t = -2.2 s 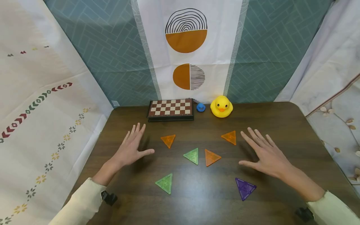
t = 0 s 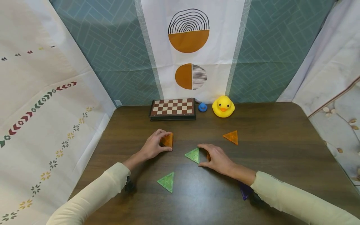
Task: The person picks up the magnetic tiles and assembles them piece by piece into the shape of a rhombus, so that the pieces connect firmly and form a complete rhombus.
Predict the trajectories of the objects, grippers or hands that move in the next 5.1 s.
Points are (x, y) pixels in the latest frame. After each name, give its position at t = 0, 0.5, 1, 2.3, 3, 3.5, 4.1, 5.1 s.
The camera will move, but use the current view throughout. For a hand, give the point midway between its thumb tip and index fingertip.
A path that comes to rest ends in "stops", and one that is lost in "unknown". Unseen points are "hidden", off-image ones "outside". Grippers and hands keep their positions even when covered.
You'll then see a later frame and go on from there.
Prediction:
orange triangular magnetic tile: (168, 140) (171, 142) (175, 137) (189, 147) stops
left hand: (170, 141) (167, 141) (171, 137) (185, 149) (185, 150) (174, 158) (172, 178) (171, 179)

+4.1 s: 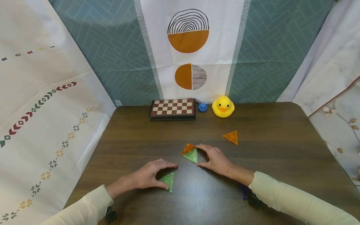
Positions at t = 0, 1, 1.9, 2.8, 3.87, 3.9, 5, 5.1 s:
green triangular magnetic tile: (168, 181) (168, 180) (173, 168) (185, 162) (192, 160) (192, 160) (190, 158) (190, 158)
left hand: (172, 178) (170, 179) (170, 166) (182, 161) (187, 160) (187, 160) (184, 152) (185, 152)

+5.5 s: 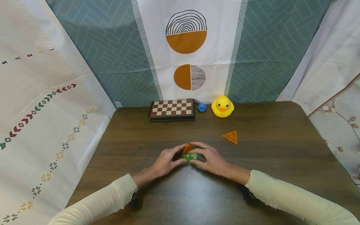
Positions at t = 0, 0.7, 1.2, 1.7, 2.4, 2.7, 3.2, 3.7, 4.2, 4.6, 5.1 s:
left hand: (185, 153) (186, 153) (187, 154) (187, 153) (186, 154) (185, 148) (194, 146) (206, 158) (209, 164) (211, 168) (211, 167)
right hand: (188, 159) (188, 157) (189, 157) (189, 157) (190, 156) (198, 145) (217, 134) (231, 132) stops

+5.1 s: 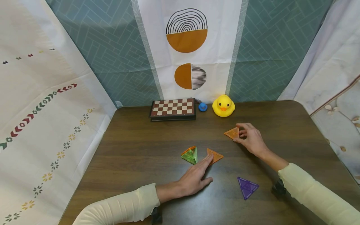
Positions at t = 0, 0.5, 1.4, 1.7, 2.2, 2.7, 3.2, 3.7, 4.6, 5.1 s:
orange triangular magnetic tile: (233, 134) (233, 134) (221, 143) (216, 148) stops
right hand: (234, 133) (234, 132) (221, 140) (217, 145) (215, 148) (214, 148) (213, 147) (219, 150) (241, 179) (241, 186)

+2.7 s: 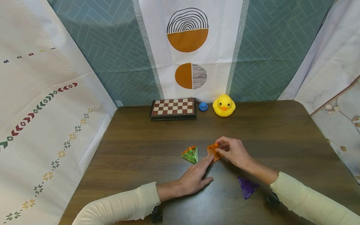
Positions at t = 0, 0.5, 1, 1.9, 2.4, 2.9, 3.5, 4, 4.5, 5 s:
purple triangular magnetic tile: (247, 187) (247, 187) (247, 187) (247, 187) (247, 187) (247, 186) (247, 184) (245, 180) (243, 174) (233, 168)
right hand: (214, 148) (214, 147) (219, 150) (241, 178) (242, 186) (241, 186) (242, 185) (243, 180) (243, 175) (233, 169)

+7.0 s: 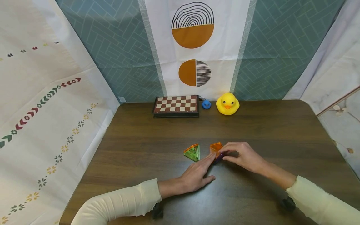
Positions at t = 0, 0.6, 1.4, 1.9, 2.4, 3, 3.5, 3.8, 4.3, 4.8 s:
left hand: (215, 165) (215, 160) (218, 158) (218, 157) (218, 157) (218, 156) (217, 156) (218, 157) (212, 155) (198, 144)
right hand: (220, 157) (223, 143) (217, 151) (216, 152) (215, 152) (215, 152) (215, 152) (216, 152) (218, 151) (219, 151)

